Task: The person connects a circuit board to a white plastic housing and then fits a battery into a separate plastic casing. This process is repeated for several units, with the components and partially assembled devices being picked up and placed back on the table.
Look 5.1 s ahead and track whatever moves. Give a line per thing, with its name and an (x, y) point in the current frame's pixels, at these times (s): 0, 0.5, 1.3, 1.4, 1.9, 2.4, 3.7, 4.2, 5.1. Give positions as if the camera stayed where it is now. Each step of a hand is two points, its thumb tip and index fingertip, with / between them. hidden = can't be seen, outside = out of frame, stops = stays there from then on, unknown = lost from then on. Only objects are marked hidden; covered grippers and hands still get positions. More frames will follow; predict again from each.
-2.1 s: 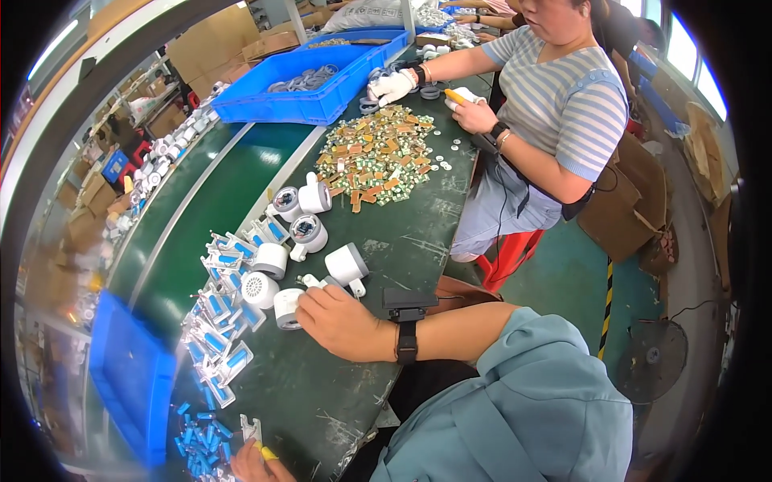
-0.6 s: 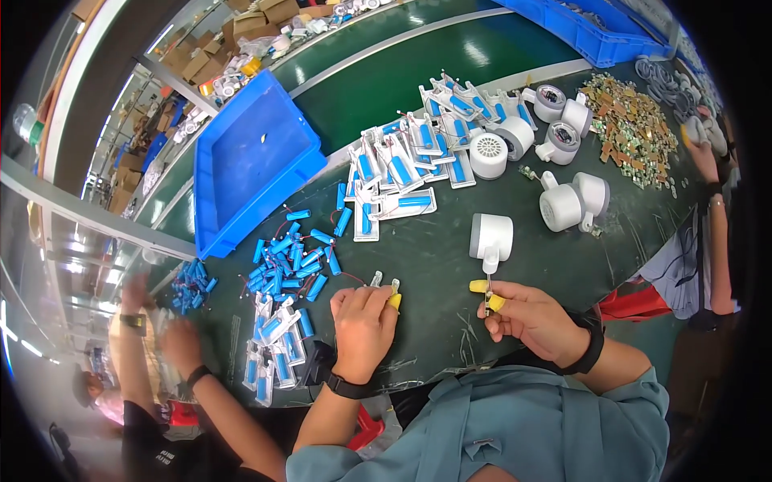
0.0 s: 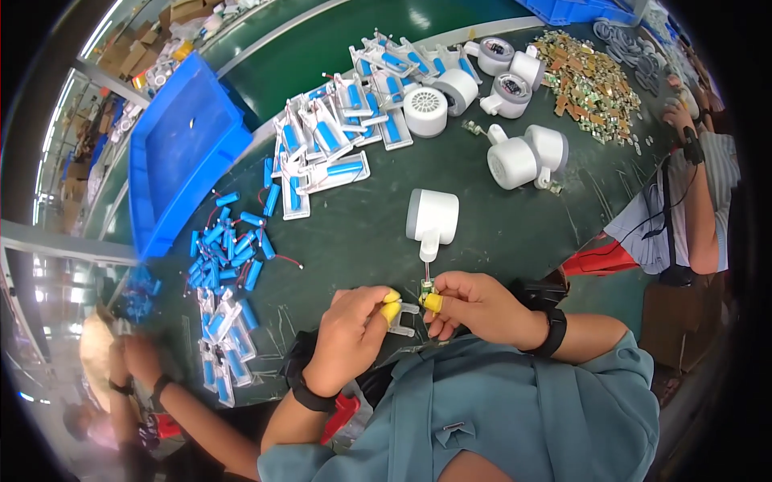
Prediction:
white fan head with wired circuit board: (433, 218) (430, 227) (430, 234) (430, 236) (430, 236) (429, 237) (418, 247) (425, 251) (174, 303)
white casing with blue battery: (399, 318) (411, 320) (408, 322) (408, 324) (407, 325) (408, 327) (395, 329) (373, 315) (178, 338)
left hand: (383, 312)/(389, 295) (395, 314)/(402, 297) (393, 312)/(400, 295) (394, 313)/(400, 296) (392, 317)/(397, 303) (396, 317)/(400, 304) (387, 327)/(399, 311) (435, 336)/(434, 318) (149, 340)/(155, 332)
right hand: (433, 305)/(422, 304) (434, 308)/(421, 308) (434, 306)/(421, 302) (434, 307)/(422, 303) (433, 311)/(422, 305) (433, 315)/(424, 308) (422, 319)/(405, 325) (480, 273)/(453, 232) (476, 290)/(452, 250)

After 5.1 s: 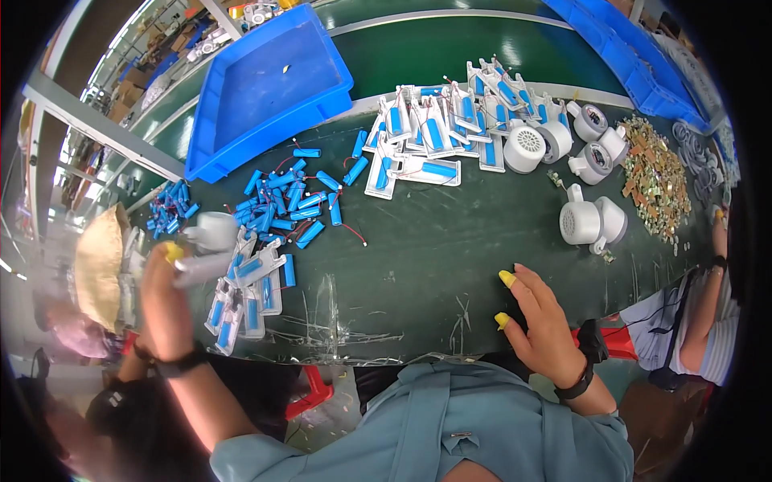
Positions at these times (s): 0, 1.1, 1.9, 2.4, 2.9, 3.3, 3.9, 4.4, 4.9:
white fan head with wired circuit board: (215, 231) (167, 238) stops
white fan head with wired circuit board: (580, 222) (576, 218) (496, 248) (494, 245) (487, 240) (483, 238) (478, 245) stops
white casing with blue battery: (203, 268) (188, 238) stops
white casing with blue battery: hidden (269, 283) (316, 285) (402, 310) (407, 316) (403, 318) (446, 339) (450, 340) (450, 332)
left hand: (173, 258)/(182, 252) (268, 301)/(271, 281) (303, 314)/(308, 291) (368, 350)/(376, 336) (398, 292)/(393, 269) (394, 299)/(402, 287) (433, 325)/(445, 308) (437, 327)/(449, 311) (440, 320)/(449, 309)
right hand: (513, 323)/(510, 279) (568, 203)/(576, 189) (504, 313)/(498, 292) (520, 304)/(528, 283) (506, 305)/(505, 295) (500, 309)/(488, 301) (479, 325)/(465, 324) (473, 330)/(463, 323) (476, 318)/(467, 319)

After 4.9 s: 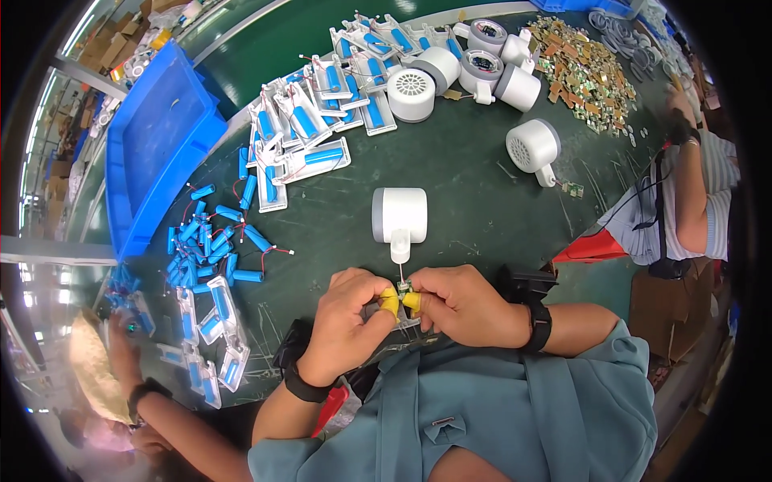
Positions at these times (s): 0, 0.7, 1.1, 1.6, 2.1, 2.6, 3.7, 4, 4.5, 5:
white fan head with wired circuit board: (399, 217) (399, 226) (404, 226) (425, 229) (418, 225) (189, 305) hidden hidden hidden hidden
white fan head with wired circuit board: (533, 146) (533, 146) (533, 146) (533, 146) (533, 146) (533, 146) (533, 146) (540, 146) (425, 221) (388, 230)
white casing with blue battery: (398, 318) (387, 332) (391, 335) (310, 335) (233, 329) (171, 318) hidden hidden hidden hidden
white casing with blue battery: (222, 301) (222, 301) (222, 301) (222, 301) (222, 301) (222, 301) (223, 308) (231, 303) (238, 310) (248, 308)
left hand: (383, 309)/(387, 296) (376, 323)/(387, 304) (382, 320)/(391, 306) (420, 322)/(414, 312) (415, 324)/(413, 311) (133, 329)/(145, 321) (235, 318)/(227, 306) (224, 319)/(221, 304) (248, 308)/(254, 291) (245, 312)/(244, 294)
right hand: (421, 295)/(411, 299) (416, 309)/(404, 319) (420, 311)/(410, 320) (464, 279)/(457, 279) (457, 266)/(447, 266) (451, 275)/(439, 273) (582, 204)/(585, 171) (572, 206)/(570, 208) (436, 287)/(423, 288) (405, 309)/(395, 303)

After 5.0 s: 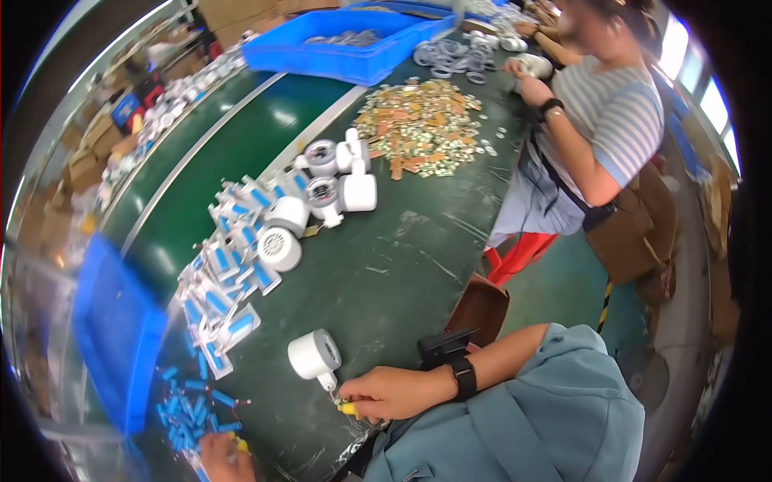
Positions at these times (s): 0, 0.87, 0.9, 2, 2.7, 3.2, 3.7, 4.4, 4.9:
white casing with blue battery: (243, 447) (254, 441) (257, 444) (354, 422) (359, 422) (362, 426) (364, 426) (362, 430) (349, 445)
left hand: (241, 452)/(235, 438) (252, 446)/(245, 434) (254, 444)/(248, 432) (338, 421)/(334, 405) (347, 420)/(340, 407) (347, 423)/(342, 407) (350, 424)/(345, 410) (346, 423)/(343, 408) (337, 426)/(340, 415)
right hand: (355, 408)/(347, 406) (357, 411)/(347, 405) (358, 410)/(348, 403) (366, 401)/(358, 403) (373, 405)/(362, 405) (370, 402)/(367, 407) (370, 403)/(374, 407) (371, 403)/(368, 405) (362, 414)/(360, 416)

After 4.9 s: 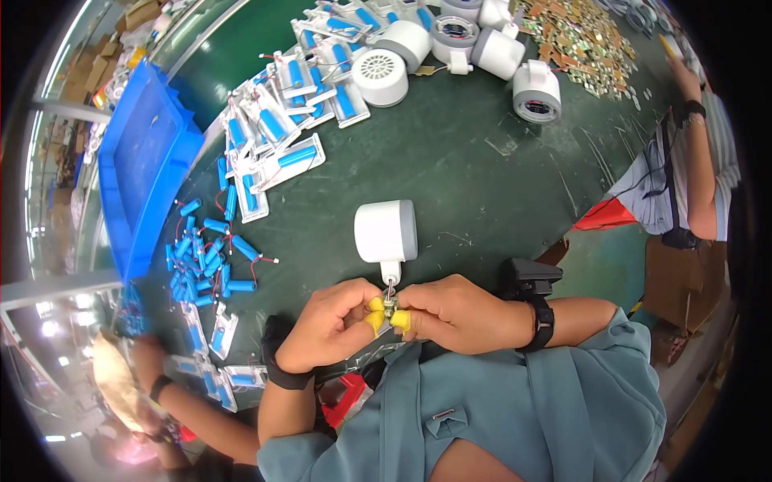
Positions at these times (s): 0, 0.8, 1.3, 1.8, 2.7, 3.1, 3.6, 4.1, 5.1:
white fan head with wired circuit board: (386, 231) (386, 237) (385, 247) (159, 333) (133, 370) (133, 370) hidden hidden hidden
white fan head with wired circuit board: (380, 77) (380, 77) (380, 77) (380, 77) (389, 158) (389, 290) (379, 229) (380, 222) (366, 227)
white casing with blue battery: (372, 347) (353, 339) (349, 330) (159, 365) (154, 325) (154, 325) (154, 325) hidden hidden
white casing with blue battery: (245, 377) (245, 377) (245, 377) (245, 377) (245, 377) (245, 377) (245, 377) (256, 377) (397, 332)
left hand: (368, 321)/(377, 308) (352, 324)/(365, 308) (327, 320)/(330, 300) (139, 353)/(141, 351) (392, 191)/(374, 118) (374, 330)/(394, 315) (346, 332)/(349, 317) (251, 372)/(244, 357) (376, 320)/(376, 300)
right hand: (406, 319)/(400, 320) (400, 314)/(387, 319) (417, 307)/(406, 318) (417, 311)/(403, 313) (452, 282)/(435, 277) (464, 260)/(420, 218) (451, 255)/(434, 248) (434, 279)/(428, 284) (412, 302)/(404, 309)

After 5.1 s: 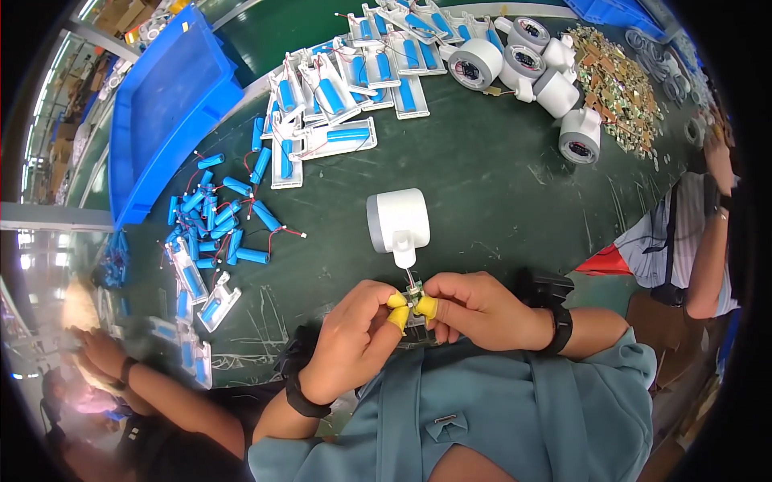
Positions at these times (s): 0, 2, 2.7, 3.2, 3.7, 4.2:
white fan head with wired circuit board: (398, 222) (369, 234) (353, 231) (345, 235) (136, 292) (113, 296)
white casing with blue battery: (410, 333) (367, 337) (356, 327) (326, 300) (196, 286) (131, 274)
left hand: (390, 317)/(397, 297) (361, 323)/(378, 306) (349, 319)/(358, 300) (293, 287)/(294, 265) (102, 320)/(101, 305) (213, 294)/(204, 276)
right hand: (432, 304)/(420, 310) (411, 314)/(398, 317) (402, 311)/(394, 315) (410, 302)/(400, 298) (413, 313)/(403, 309) (420, 312)/(409, 306)

